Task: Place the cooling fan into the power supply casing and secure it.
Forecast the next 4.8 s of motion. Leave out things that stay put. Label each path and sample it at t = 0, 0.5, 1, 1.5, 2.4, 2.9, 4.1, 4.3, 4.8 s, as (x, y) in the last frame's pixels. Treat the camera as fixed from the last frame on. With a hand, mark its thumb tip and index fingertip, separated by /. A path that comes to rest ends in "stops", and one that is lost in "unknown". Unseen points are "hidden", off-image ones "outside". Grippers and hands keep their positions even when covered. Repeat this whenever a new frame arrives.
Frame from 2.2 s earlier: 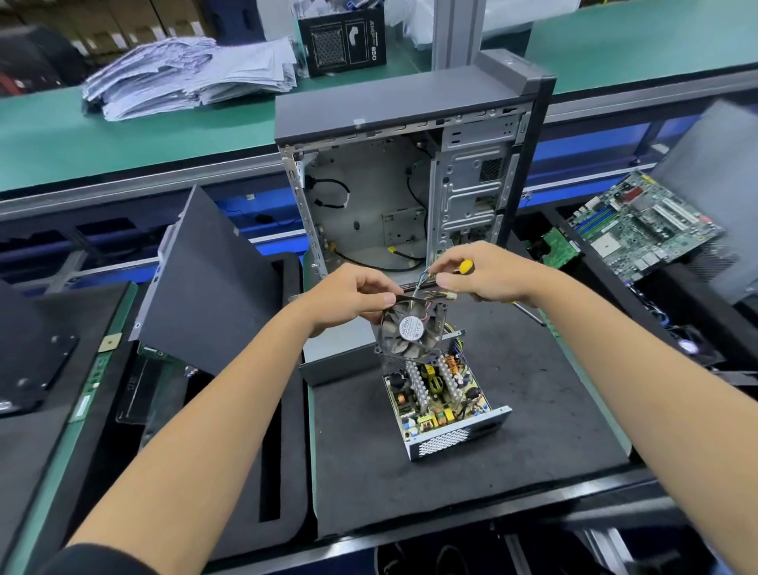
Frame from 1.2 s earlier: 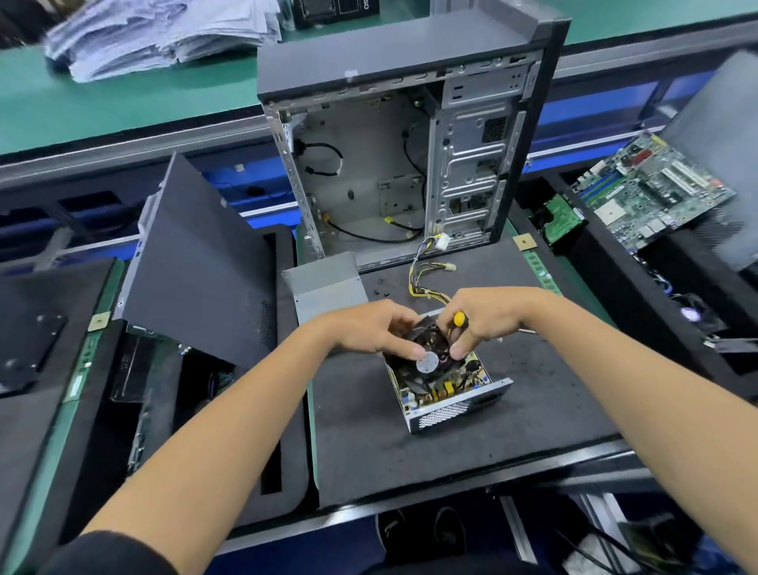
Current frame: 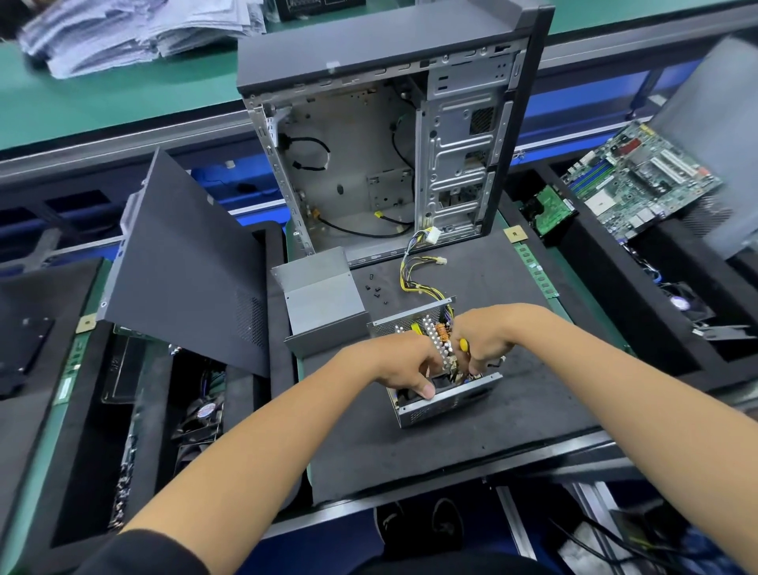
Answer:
black cooling fan: (438, 383) (441, 383) (445, 384) (434, 362) (414, 322) (424, 320) (428, 328) (429, 331) (428, 315)
metal power supply unit: (434, 365) (438, 363) (439, 360) (438, 368) (434, 322) (447, 324) (451, 327) (451, 329) (448, 311)
yellow and black screwdriver: (467, 346) (469, 354) (464, 354) (449, 364) (442, 270) (466, 270) (462, 278) (460, 284) (437, 273)
left hand: (434, 391)/(430, 376) (433, 390)/(436, 373) (442, 403)/(417, 382) (421, 413)/(422, 383) (391, 295)/(399, 309) (403, 299)/(407, 317) (361, 269)/(363, 276) (359, 279)/(369, 281) (374, 284)/(372, 283)
right hand: (473, 368)/(469, 369) (475, 387)/(467, 380) (477, 387)/(475, 373) (463, 401)/(463, 370) (424, 290)/(424, 295) (441, 294)/(451, 301) (440, 314)/(441, 300) (436, 318)/(441, 301) (432, 304)/(450, 287)

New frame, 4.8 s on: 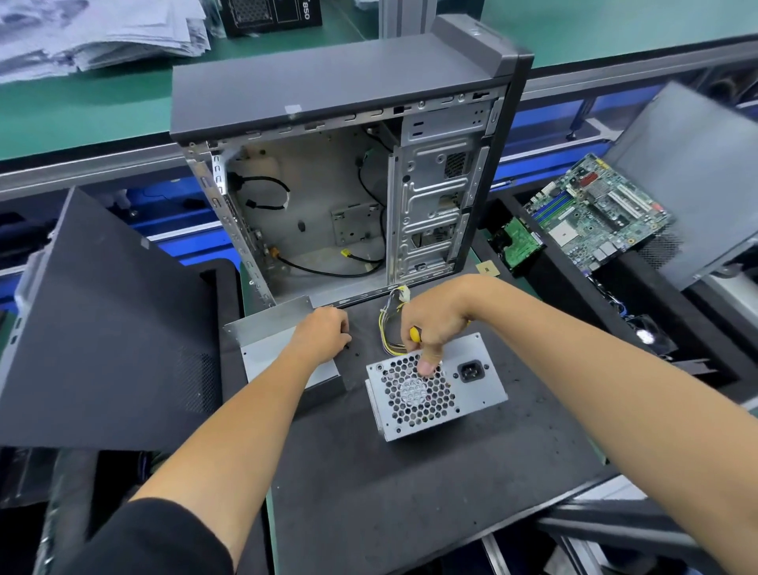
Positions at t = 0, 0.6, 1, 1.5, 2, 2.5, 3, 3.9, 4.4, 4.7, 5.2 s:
yellow and black screwdriver: (418, 334) (419, 299) (431, 246) (405, 241) (445, 244) (428, 261) (424, 282) (401, 292) (380, 324) (374, 314) (385, 313)
small screw: hidden hidden hidden (371, 298) (399, 306) (393, 317) (398, 332) (390, 346) (385, 370) (384, 351) (387, 359)
left hand: (345, 334)/(343, 333) (341, 325)/(343, 336) (348, 291)/(366, 288) (367, 301)/(377, 304) (394, 294)/(409, 308) (383, 313)/(401, 321) (387, 329)/(407, 333) (386, 341)/(388, 349) (376, 360)/(387, 367) (372, 348)/(376, 356) (381, 356)/(387, 357)
right hand: (415, 372)/(432, 348) (401, 329)/(409, 322) (399, 204)/(402, 223) (399, 161)/(411, 206) (436, 169)/(447, 213) (399, 220)/(419, 235) (396, 254)/(412, 260) (364, 270)/(384, 274) (338, 307)/(364, 303) (337, 313)/(363, 306) (351, 301)/(378, 303)

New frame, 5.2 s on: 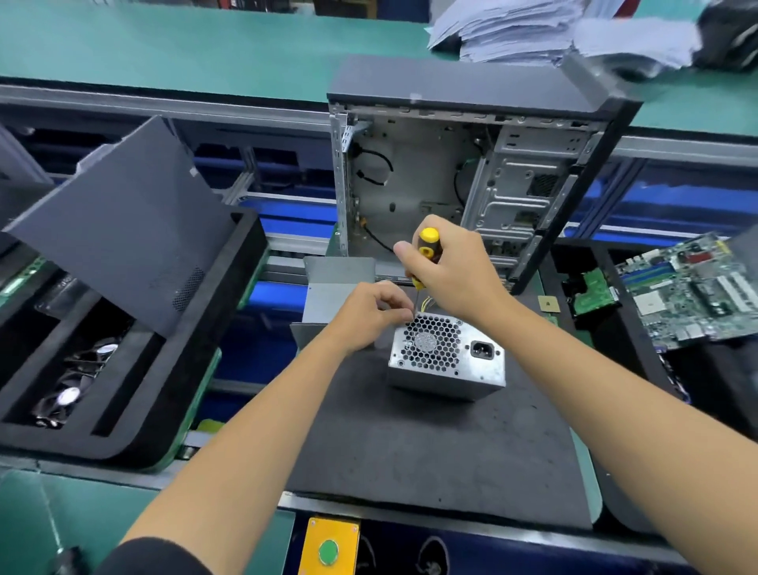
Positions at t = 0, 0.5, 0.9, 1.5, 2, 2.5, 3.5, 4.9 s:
yellow and black screwdriver: (423, 261) (425, 260) (428, 255) (417, 268) (412, 268) (406, 270) (411, 267) (417, 271)
right hand: (400, 239)/(420, 253) (409, 226)/(425, 242) (416, 226)/(428, 236) (398, 245)/(412, 249) (393, 251)/(408, 255) (385, 259)/(400, 260) (389, 265)/(400, 253) (392, 246)/(427, 239)

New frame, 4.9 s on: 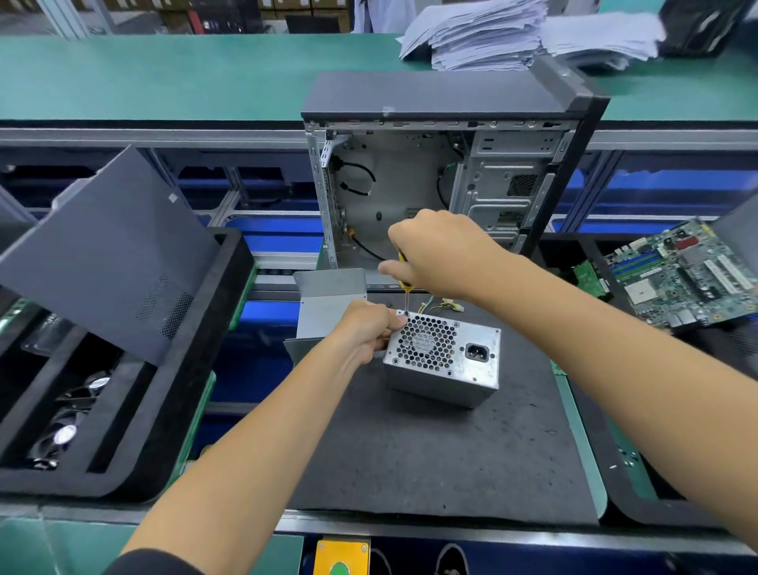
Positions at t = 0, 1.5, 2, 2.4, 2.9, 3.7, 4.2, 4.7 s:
right hand: (380, 259)/(413, 250) (379, 247)/(410, 245) (393, 236)/(424, 246) (398, 236)/(422, 245) (393, 239)/(418, 247) (403, 258)/(408, 254) (410, 254)/(409, 255) (411, 252)/(414, 253)

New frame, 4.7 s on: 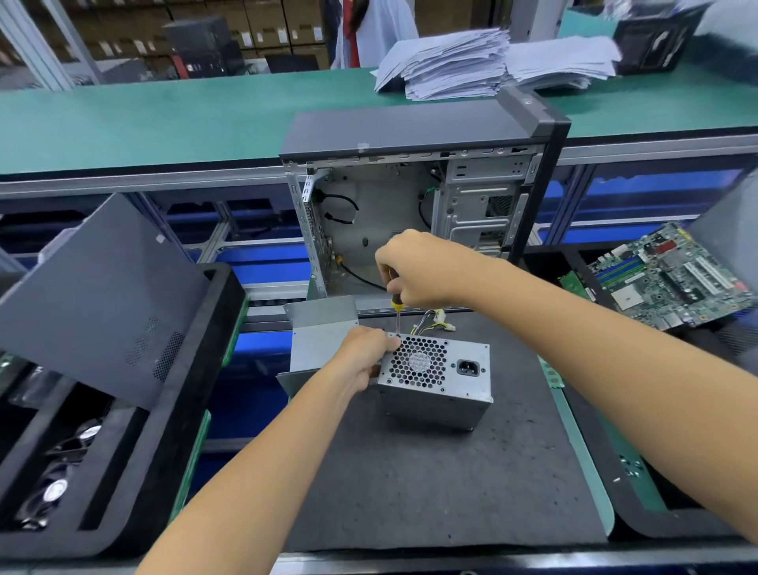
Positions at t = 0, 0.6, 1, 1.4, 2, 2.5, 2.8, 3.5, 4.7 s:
black cooling fan: (419, 362) (424, 368) (424, 370) (424, 370) (424, 370) (424, 370) (424, 370) (424, 370) (385, 374)
metal power supply unit: (437, 379) (442, 382) (441, 382) (441, 382) (441, 382) (441, 382) (441, 382) (441, 382) (404, 386)
yellow and black screwdriver: (397, 301) (400, 281) (413, 272) (405, 285) (412, 287) (384, 259) (390, 247) (407, 291) (406, 317)
small screw: hidden hidden hidden hidden hidden (374, 299) (382, 299) (413, 346) (410, 351)
left hand: (395, 342)/(395, 343) (394, 346)/(407, 343) (391, 326)/(396, 329) (369, 318)/(376, 321) (374, 326)/(374, 329) (361, 297)/(371, 296) (379, 301)/(382, 300) (417, 344)/(411, 342) (408, 346)/(396, 357)
right hand: (394, 280)/(397, 280) (382, 255)/(410, 257) (391, 255)/(413, 255) (390, 280)/(406, 276) (404, 285)/(406, 282) (373, 243)/(384, 247) (383, 222)/(396, 230) (395, 271)/(412, 271) (384, 288)/(406, 280)

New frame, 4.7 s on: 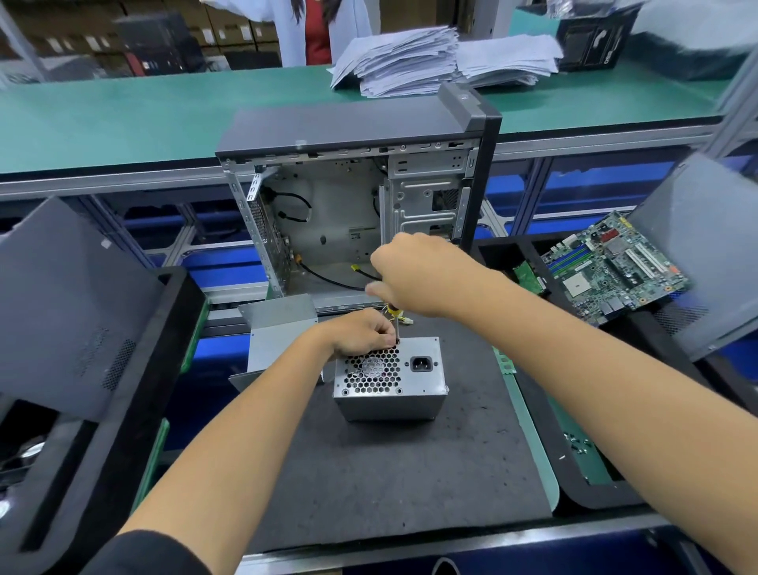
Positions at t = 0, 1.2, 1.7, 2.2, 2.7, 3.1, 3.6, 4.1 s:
left hand: (393, 337)/(383, 349) (390, 335)/(380, 343) (390, 333)/(379, 339) (390, 333)/(375, 336) (389, 334)/(377, 336) (391, 333)/(384, 342) stops
right hand: (369, 280)/(390, 272) (383, 283)/(377, 281) (379, 272)/(392, 274) (376, 265)/(392, 268) (375, 272)/(392, 273) (384, 282)/(388, 277) (391, 282)/(392, 271) (366, 271)/(389, 269)

